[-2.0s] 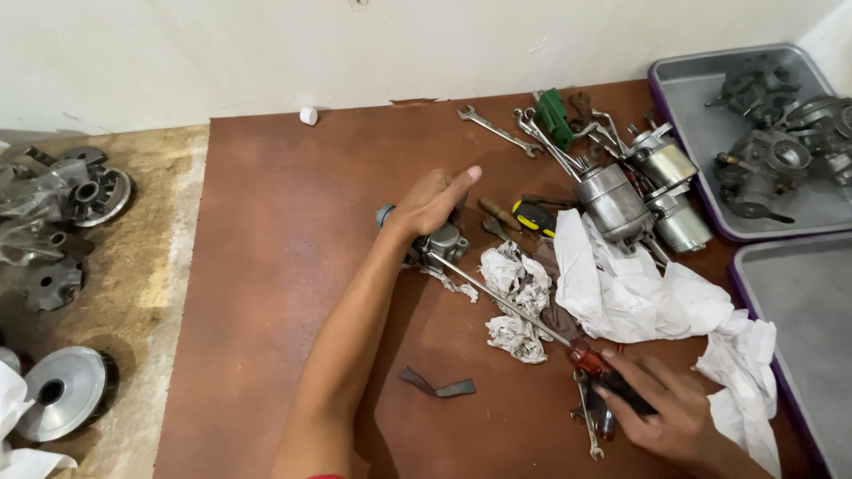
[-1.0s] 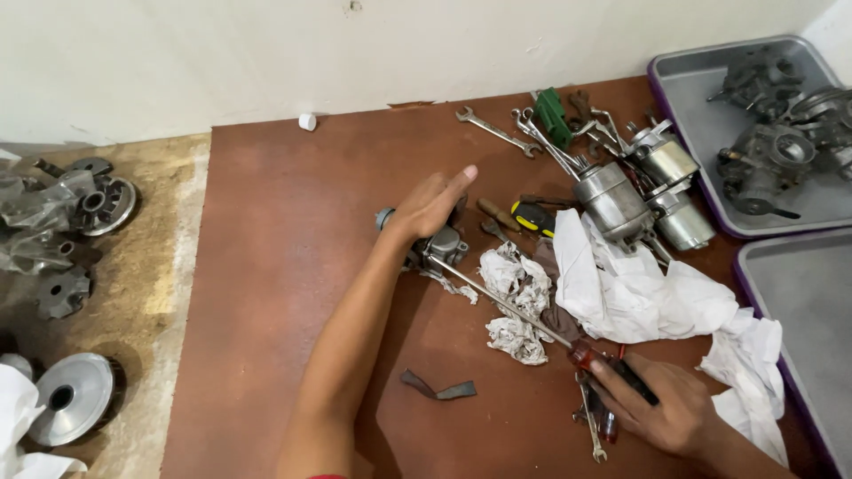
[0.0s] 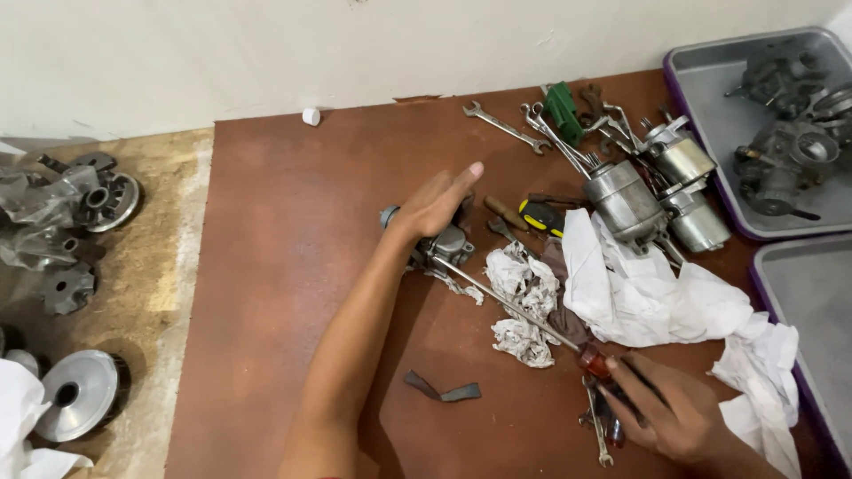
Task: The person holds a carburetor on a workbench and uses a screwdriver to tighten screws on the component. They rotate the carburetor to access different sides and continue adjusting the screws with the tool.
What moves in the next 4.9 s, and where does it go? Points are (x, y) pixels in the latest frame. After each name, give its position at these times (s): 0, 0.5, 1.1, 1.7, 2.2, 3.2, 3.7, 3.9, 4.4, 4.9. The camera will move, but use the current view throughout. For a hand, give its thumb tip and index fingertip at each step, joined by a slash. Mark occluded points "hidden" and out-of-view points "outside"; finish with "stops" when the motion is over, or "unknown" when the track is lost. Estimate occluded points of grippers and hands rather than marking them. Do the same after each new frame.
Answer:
small grey metal carburetor: (437, 243) (436, 240) (425, 244) (440, 260) (435, 288) (422, 287) stops
long screwdriver with red and black handle: (556, 335) (548, 342) (588, 345) (566, 353) (559, 366) (553, 349) (555, 345) (557, 341) (556, 333) (560, 331)
left hand: (477, 168)/(446, 212) (466, 162)/(450, 210) (429, 175)/(430, 222) (412, 230)/(422, 251) (401, 293)/(410, 264) (382, 247)/(403, 221) (393, 258)/(409, 224) (397, 256)/(410, 223) stops
right hand: (613, 390)/(618, 360) (608, 398)/(597, 364) (645, 410)/(641, 373) (616, 421)/(622, 379) (613, 431)/(613, 388) (613, 411)/(608, 369) (621, 386)/(602, 360) (613, 386)/(614, 361) (614, 374)/(619, 350) (604, 371)/(622, 341)

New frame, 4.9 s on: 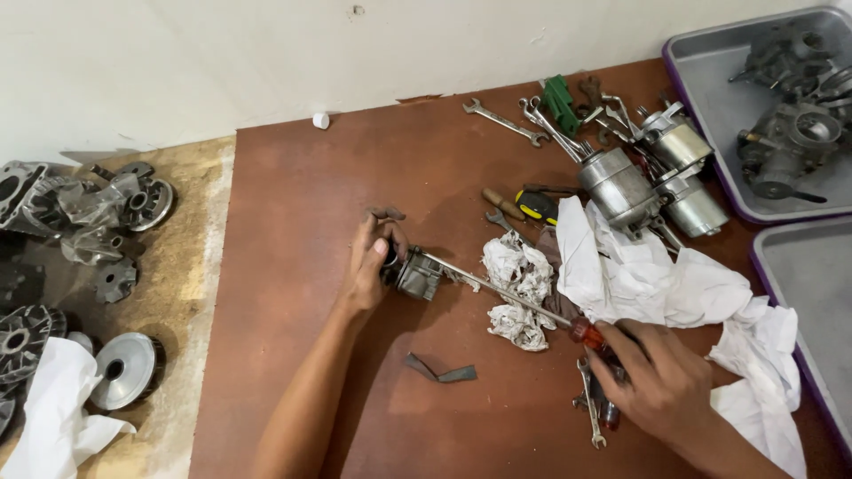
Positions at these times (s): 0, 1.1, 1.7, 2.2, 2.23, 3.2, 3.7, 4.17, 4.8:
long screwdriver with red and black handle: (549, 314) (528, 343) (541, 323) (540, 324) (540, 325) (544, 322) (548, 305) (550, 297) (554, 296)
left hand: (382, 239)/(398, 214) (393, 227)/(407, 220) (391, 245)/(403, 218) (393, 253)/(407, 206) (394, 254)/(408, 205) (398, 260)/(415, 208) (395, 244)/(411, 201) stops
right hand: (593, 351)/(607, 320) (579, 386)/(559, 363) (594, 359)/(572, 331) (593, 363)/(574, 336) (593, 364)/(574, 338) (585, 360)/(585, 317) (581, 333)/(579, 297) (589, 320)/(581, 289) (589, 314)/(601, 299)

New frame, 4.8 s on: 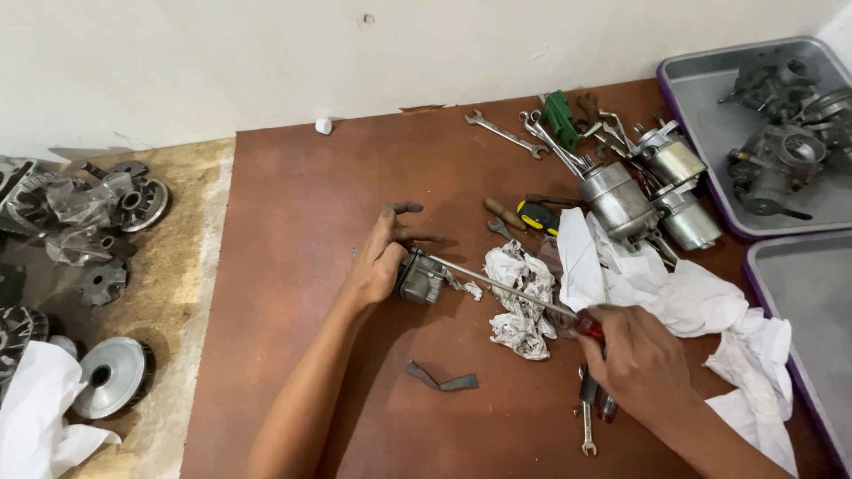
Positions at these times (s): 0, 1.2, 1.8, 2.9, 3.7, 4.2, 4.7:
small grey metal carburetor: (414, 275) (417, 275) (418, 279) (419, 279) (419, 250) (409, 236) (423, 238)
long screwdriver with red and black handle: (554, 309) (554, 301) (560, 296) (561, 295) (582, 306) (584, 307) (564, 315)
left hand: (397, 248)/(416, 209) (403, 245)/(423, 208) (405, 251)/(423, 208) (412, 263)/(422, 206) (427, 258)/(424, 228) (418, 206)/(429, 214) (446, 191)/(447, 198)
right hand: (588, 327)/(601, 313) (560, 303)/(553, 299) (555, 294)/(556, 292) (543, 290)/(547, 289) (573, 302)/(566, 294) (586, 317)/(571, 293) (570, 326)/(557, 297)

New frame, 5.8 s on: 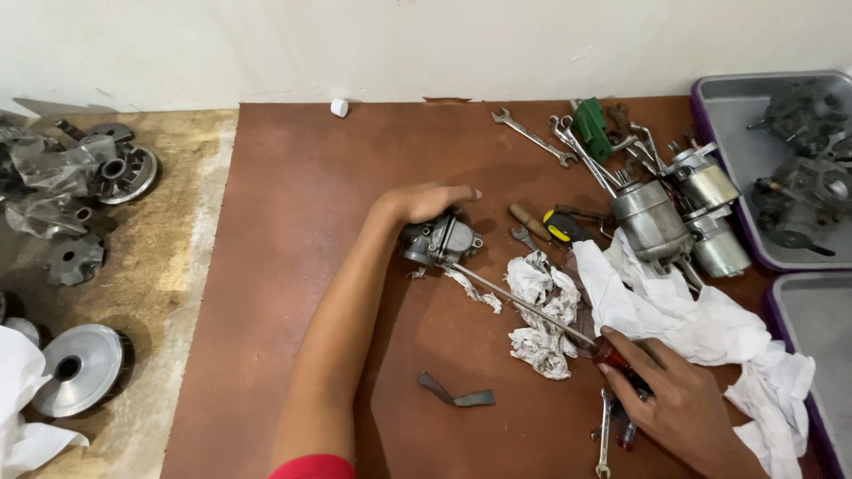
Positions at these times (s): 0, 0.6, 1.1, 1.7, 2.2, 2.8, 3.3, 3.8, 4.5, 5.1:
right hand: (610, 371)/(609, 327) (610, 367)/(607, 324) (609, 371)/(606, 332) (630, 375)/(618, 355) (634, 385)/(649, 334) (643, 382)/(656, 333) (646, 371)/(651, 349) (642, 378)/(648, 352) (618, 391)/(646, 354) (626, 380)/(621, 357)

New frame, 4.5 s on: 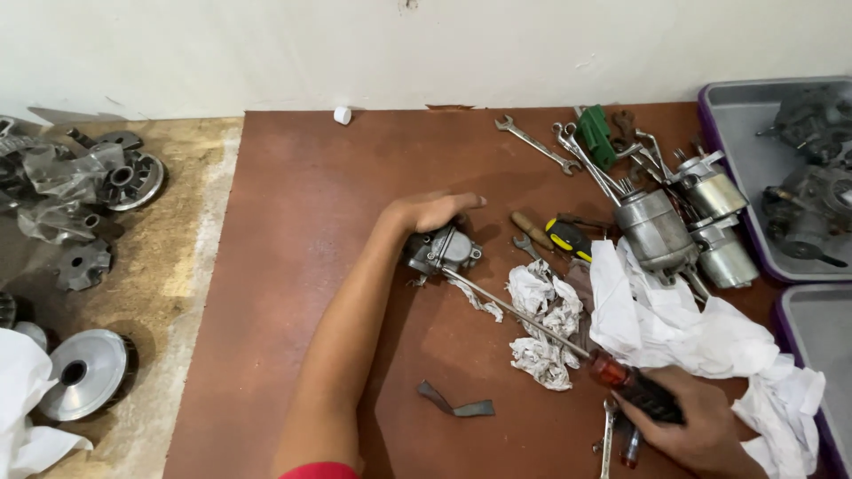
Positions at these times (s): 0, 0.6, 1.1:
right hand: (624, 404)/(653, 367) (632, 393)/(627, 370) (624, 401)/(623, 367)

